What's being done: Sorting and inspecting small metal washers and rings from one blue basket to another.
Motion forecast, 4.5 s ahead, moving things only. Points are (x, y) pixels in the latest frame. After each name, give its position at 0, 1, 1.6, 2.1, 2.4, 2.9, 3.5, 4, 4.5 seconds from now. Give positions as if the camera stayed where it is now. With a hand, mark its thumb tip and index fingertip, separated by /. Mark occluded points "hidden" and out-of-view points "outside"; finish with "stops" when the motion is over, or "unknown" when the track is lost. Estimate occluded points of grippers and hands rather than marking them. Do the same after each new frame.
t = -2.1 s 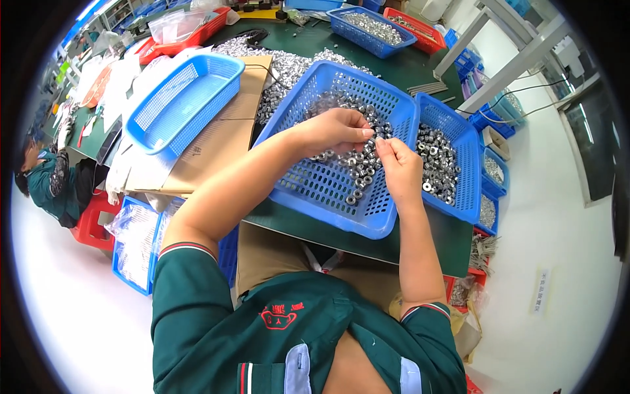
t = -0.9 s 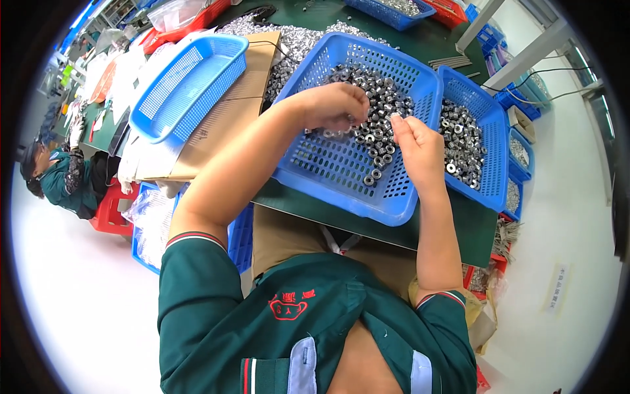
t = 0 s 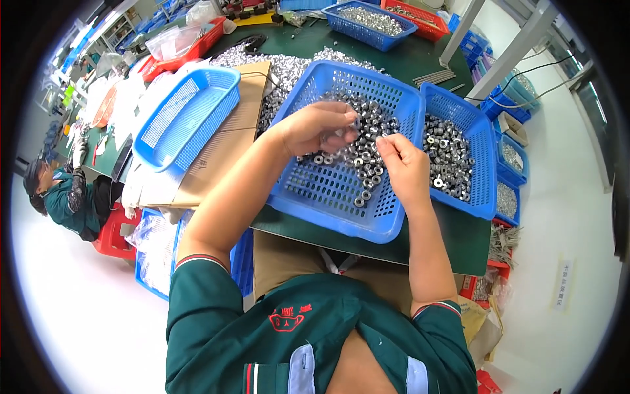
thin metal gauge pin: (379, 138) (368, 147) (366, 145) (364, 144) (363, 143) (363, 146) (363, 147) (366, 142) (370, 142)
handful of small metal rings: (343, 131) (360, 146) (433, 124) (449, 120) hidden hidden hidden hidden hidden
handful of small metal rings: hidden hidden hidden hidden hidden (333, 161) (345, 140) (356, 146) (363, 142)
left hand: (354, 115)/(357, 122) (367, 135)/(360, 143) (434, 136)/(434, 132) (445, 128)/(448, 122) (339, 144)/(344, 138) (325, 167)/(333, 152) (345, 149)/(352, 145) (360, 157)/(359, 152) (365, 139)/(367, 138)
right hand: (380, 140)/(383, 150) (370, 150)/(380, 156) (353, 166)/(364, 168) (360, 157)/(368, 159) (367, 145)/(377, 158) (366, 148)/(378, 160) (367, 148)/(376, 159) (369, 145)/(373, 153) (374, 144)/(378, 149)

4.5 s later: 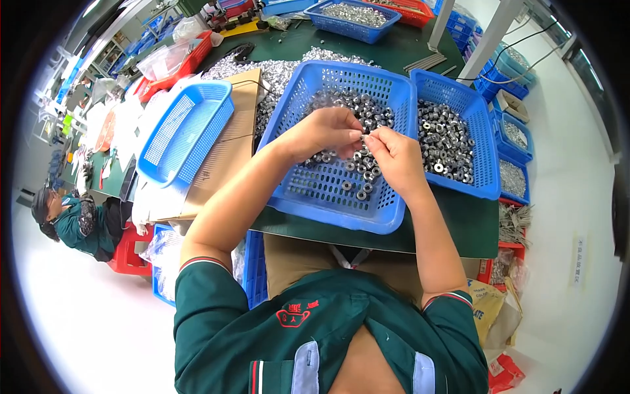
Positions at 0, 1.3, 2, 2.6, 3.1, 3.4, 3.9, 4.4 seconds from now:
left hand: (359, 134)/(361, 133) (344, 191)/(349, 182) (356, 121)/(355, 126) (360, 131)/(357, 140) (362, 130)/(363, 135) (351, 167)/(349, 158) (348, 182)/(349, 170) (355, 135)/(364, 130)

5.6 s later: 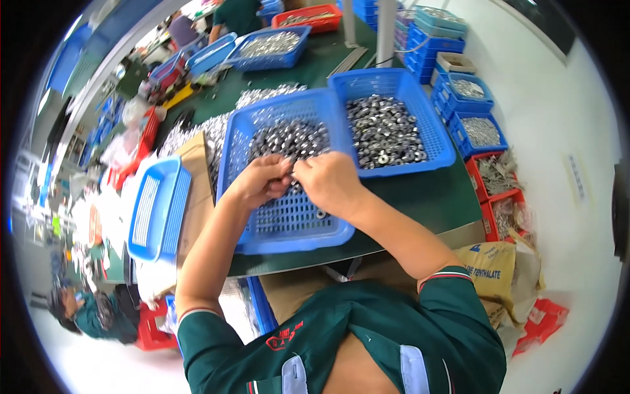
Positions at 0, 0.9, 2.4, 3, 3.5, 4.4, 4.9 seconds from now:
thin metal gauge pin: (293, 167) hidden (316, 155) (312, 170) (314, 167) (322, 180) (315, 169)
handful of small metal rings: hidden hidden (301, 149) (307, 170) (307, 170) (304, 166) (303, 165)
left hand: (288, 160)/(286, 169) (405, 136)/(411, 133) (293, 143)/(303, 145) (304, 157)/(305, 168) (303, 161)/(308, 161) (316, 203)/(314, 195) (297, 163)/(311, 159)
right hand: (302, 176)/(307, 176) (295, 180)/(291, 155) (319, 156)/(319, 155) (317, 173)/(321, 170) (315, 169)/(324, 181) (324, 176)/(325, 182) (320, 171)/(324, 176)

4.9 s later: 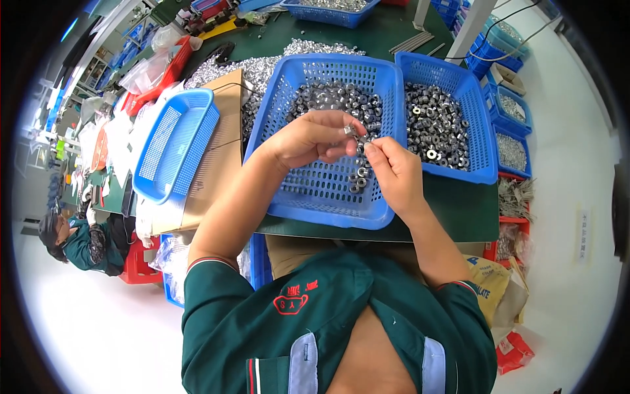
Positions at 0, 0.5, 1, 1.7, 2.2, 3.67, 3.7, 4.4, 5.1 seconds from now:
thin metal gauge pin: (365, 144) (356, 143) (354, 146) (367, 148) (366, 147) (407, 151) (411, 159) (410, 198) (410, 202)
left hand: (347, 132)/(362, 131) (348, 131)/(363, 132) (355, 131)/(361, 145) (347, 177)/(351, 168) (354, 146)/(353, 147) (385, 118)/(386, 118) (395, 122)/(397, 120) (455, 156)/(461, 151) (350, 198)/(366, 185)
right hand: (370, 148)/(372, 153) (359, 147)/(364, 152) (355, 152)/(366, 160) (369, 147)/(373, 155) (369, 146)/(370, 151) (409, 160)/(406, 161) (410, 167)/(406, 168) (412, 202)/(410, 205) (411, 206)/(412, 209)

